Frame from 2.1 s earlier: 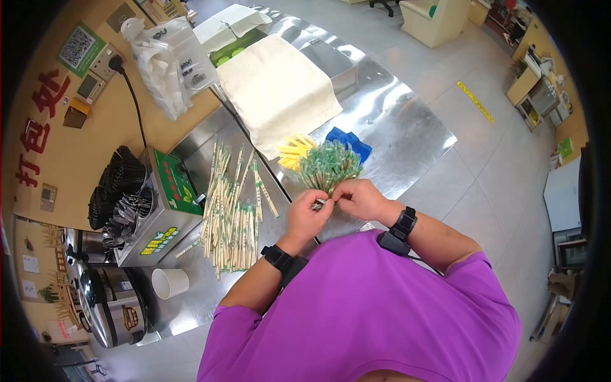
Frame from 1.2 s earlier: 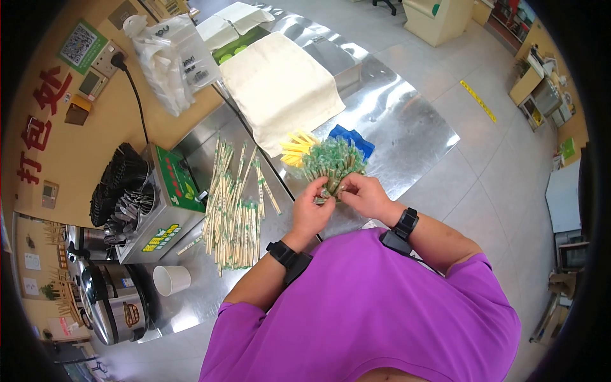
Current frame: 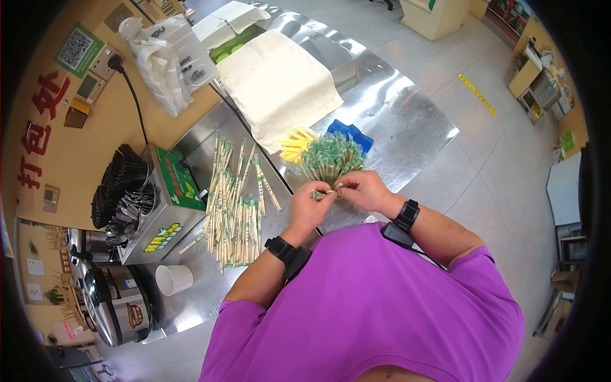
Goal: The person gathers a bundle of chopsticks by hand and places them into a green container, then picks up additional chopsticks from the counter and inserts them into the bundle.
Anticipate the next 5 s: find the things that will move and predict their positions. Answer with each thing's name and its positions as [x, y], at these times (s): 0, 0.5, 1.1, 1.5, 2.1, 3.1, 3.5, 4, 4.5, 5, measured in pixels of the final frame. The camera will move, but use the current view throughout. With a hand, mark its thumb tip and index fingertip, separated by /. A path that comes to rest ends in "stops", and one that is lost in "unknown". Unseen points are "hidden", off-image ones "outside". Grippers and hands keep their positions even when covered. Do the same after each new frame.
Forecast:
right hand: [340, 191]/[338, 186] [341, 192]/[337, 186] [341, 198]/[339, 191] [350, 193]/[345, 185] [360, 191]/[364, 186] [348, 201]/[341, 180] [349, 204]/[339, 193] [347, 200]/[340, 179] [348, 208]/[338, 194] [358, 198]/[351, 186]

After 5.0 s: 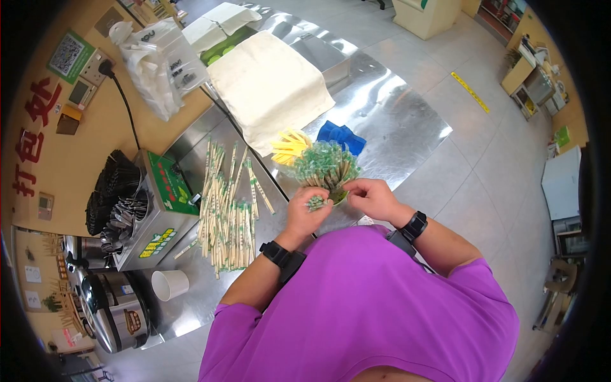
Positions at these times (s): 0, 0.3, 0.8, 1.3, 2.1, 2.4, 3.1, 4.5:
right hand: [351, 200]/[344, 188] [347, 202]/[340, 188] [341, 215]/[329, 201] [349, 205]/[341, 184] [345, 222]/[331, 201] [353, 204]/[346, 190] [342, 215]/[330, 197] [336, 201]/[335, 192]

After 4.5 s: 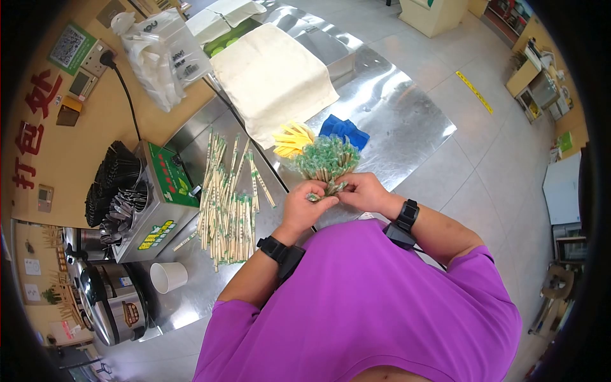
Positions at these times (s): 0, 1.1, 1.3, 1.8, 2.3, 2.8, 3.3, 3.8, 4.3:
left hand: [331, 197]/[323, 195] [334, 200]/[326, 195] [336, 199]/[329, 191] [332, 199]/[326, 194] [325, 188]/[316, 185] [328, 193]/[319, 186] [327, 193]/[320, 188] [323, 192]/[323, 182] [326, 195]/[327, 184]

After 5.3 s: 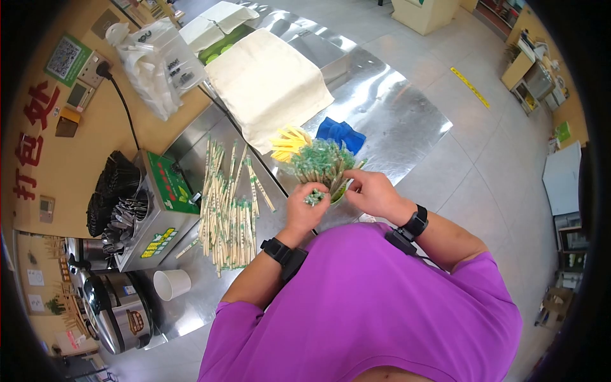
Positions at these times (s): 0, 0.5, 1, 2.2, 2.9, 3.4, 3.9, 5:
left hand: [326, 196]/[323, 187] [333, 202]/[326, 190] [328, 198]/[324, 192] [332, 205]/[326, 194] [332, 207]/[328, 196] [333, 206]/[329, 189] [332, 205]/[330, 196] [333, 201]/[329, 192]
right hand: [350, 194]/[345, 178] [343, 209]/[331, 198] [350, 188]/[355, 186] [349, 195]/[347, 189] [343, 211]/[335, 206] [348, 200]/[344, 193] [345, 198]/[343, 190] [352, 197]/[362, 193]

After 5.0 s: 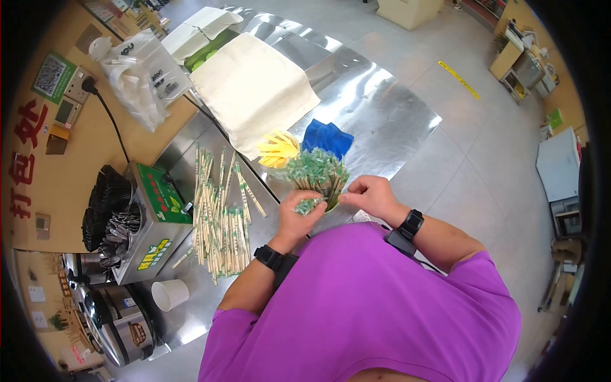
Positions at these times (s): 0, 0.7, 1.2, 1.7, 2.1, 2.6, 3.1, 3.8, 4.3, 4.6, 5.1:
right hand: [341, 199]/[351, 195] [342, 198]/[342, 191] [332, 215]/[329, 205] [329, 209]/[328, 202] [338, 195]/[344, 190] [340, 186]/[343, 181] [340, 197]/[342, 191] [334, 211]/[331, 205] [328, 213]/[331, 206] [331, 207]/[333, 200] [334, 200]/[335, 196]

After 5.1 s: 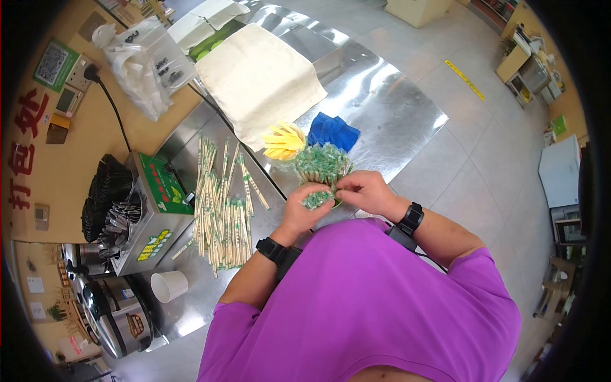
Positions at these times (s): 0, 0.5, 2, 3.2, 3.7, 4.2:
right hand: [340, 195]/[341, 191] [342, 203]/[348, 198] [347, 209]/[341, 199] [342, 189]/[347, 185] [344, 195]/[343, 189] [345, 206]/[334, 192]

